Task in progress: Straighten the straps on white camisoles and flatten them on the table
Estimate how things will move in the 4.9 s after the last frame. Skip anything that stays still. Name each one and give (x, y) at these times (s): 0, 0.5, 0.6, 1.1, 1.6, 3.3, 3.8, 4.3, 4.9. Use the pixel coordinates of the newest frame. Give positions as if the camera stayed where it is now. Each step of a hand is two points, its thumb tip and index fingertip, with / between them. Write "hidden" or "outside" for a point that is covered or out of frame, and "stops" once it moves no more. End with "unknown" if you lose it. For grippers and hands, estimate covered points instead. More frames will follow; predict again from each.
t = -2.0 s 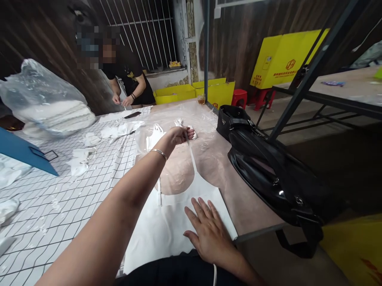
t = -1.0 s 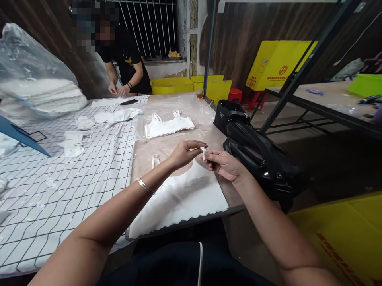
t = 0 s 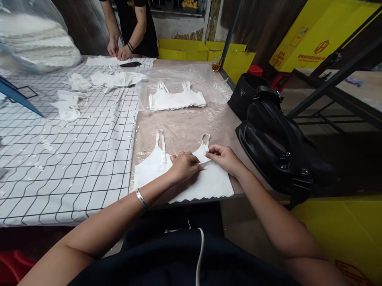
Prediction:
white camisole: (184, 180) (184, 181) (183, 181) (177, 177) (180, 175) (180, 99) stops
white camisole: (69, 106) (69, 106) (69, 106) (69, 106) (69, 106) (69, 106) (62, 100) (45, 58) (175, 161)
left hand: (202, 167)/(198, 167) (202, 167)/(197, 170) (202, 166)/(197, 169) (208, 220)/(212, 190) (186, 193)/(186, 178) (151, 102)/(150, 98) (65, 100)/(60, 101) outside (141, 138)/(153, 133)
right hand: (203, 155)/(206, 156) (202, 162)/(204, 164) (201, 163)/(202, 164) (202, 132)/(207, 128) (207, 123)/(216, 123) (203, 99)/(205, 95) unknown

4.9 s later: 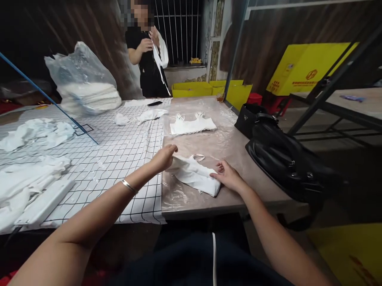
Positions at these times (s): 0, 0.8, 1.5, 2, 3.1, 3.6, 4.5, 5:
white camisole: (196, 174) (195, 156) (204, 168) (205, 171) (187, 134) (191, 112) (206, 179) (211, 180)
left hand: (169, 156)/(178, 152) (164, 154)/(166, 148) (168, 178)/(171, 175) (180, 182)/(182, 177) (177, 137)/(173, 137) (174, 135)/(173, 138) (177, 195)/(185, 195) (188, 175)/(188, 175)
right hand: (211, 173)/(215, 167) (224, 157)/(229, 152) (240, 168)/(241, 166) (238, 169)/(239, 167) (179, 91)/(186, 95) (215, 66)/(212, 69) (240, 183)/(245, 179) (242, 172)/(242, 170)

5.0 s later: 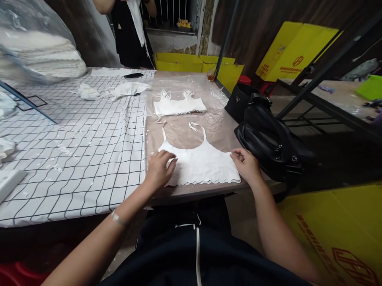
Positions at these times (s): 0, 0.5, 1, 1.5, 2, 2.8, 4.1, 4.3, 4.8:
white camisole: (200, 165) (190, 166) (188, 167) (192, 165) (190, 167) (182, 168) (185, 171) stops
left hand: (175, 161)/(176, 160) (165, 161)/(159, 158) (157, 161)/(155, 157) (172, 142)/(167, 141) (163, 114)/(163, 111) (162, 95)/(170, 93) (175, 161)/(173, 162) stops
right hand: (231, 156)/(231, 154) (225, 170)/(224, 169) (222, 168)/(221, 168) (164, 186)/(160, 168) (167, 199)/(159, 176) (175, 144)/(170, 145) (171, 148)/(178, 148) (168, 153)/(175, 154) (168, 155)/(174, 156)

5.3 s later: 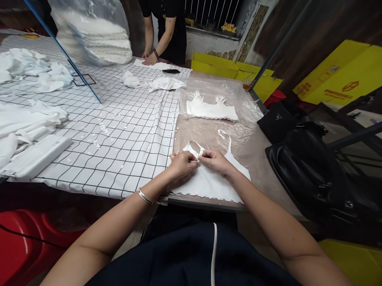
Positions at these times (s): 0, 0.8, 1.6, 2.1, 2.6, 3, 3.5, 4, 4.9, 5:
white camisole: (208, 181) (209, 181) (208, 177) (207, 178) (205, 179) (205, 178) (216, 179) (210, 181) stops
left hand: (198, 163)/(195, 166) (196, 174)/(197, 165) (197, 207)/(198, 180) (220, 152)/(217, 154) (219, 135)/(218, 134) (224, 115)/(227, 115) (250, 153)/(240, 150) (236, 156)/(237, 159) (240, 163)/(245, 164) (239, 153)/(243, 156)
right hand: (197, 158)/(201, 161) (197, 158)/(199, 158) (196, 131)/(200, 133) (213, 190)/(215, 173) (210, 191)/(214, 174) (210, 192)/(213, 175) (253, 164)/(242, 166) (241, 183)/(230, 183) (247, 163)/(243, 167) (248, 166)/(243, 169)

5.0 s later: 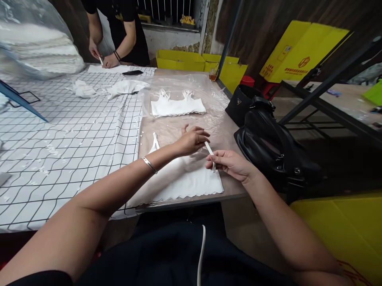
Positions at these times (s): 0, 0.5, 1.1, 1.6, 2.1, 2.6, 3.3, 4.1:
left hand: (206, 145)/(211, 147) (196, 136)/(198, 128) (195, 166)/(191, 166) (194, 165)/(191, 167) (197, 174)/(198, 164) (207, 214)/(211, 187) (207, 215)/(212, 188) (141, 184)/(133, 191)
right hand: (208, 157)/(208, 160) (206, 139)/(208, 143) (196, 155)/(198, 155) (196, 161)/(199, 163) (193, 155)/(195, 153) (193, 131)/(191, 131) (193, 130)/(192, 131) (220, 177)/(226, 181)

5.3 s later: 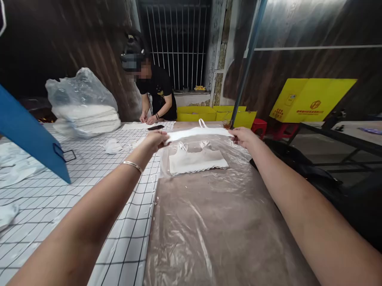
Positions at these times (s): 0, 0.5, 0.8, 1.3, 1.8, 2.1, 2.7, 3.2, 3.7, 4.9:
white camisole: (198, 133) (198, 161) stops
white camisole: (141, 143) (141, 143) (138, 139) (131, 128) (149, 238) (182, 278) (187, 228) (189, 227) (216, 204) (302, 231)
left hand: (170, 137)/(167, 134) (164, 153)/(163, 152) unknown
right hand: (226, 129)/(228, 132) (225, 161)/(231, 161) (226, 164)/(230, 163) (216, 161)/(221, 158) (163, 231)/(179, 208) (187, 224)/(195, 220) (190, 215)/(200, 213) (193, 217)/(203, 219) (257, 181)/(261, 181) unknown

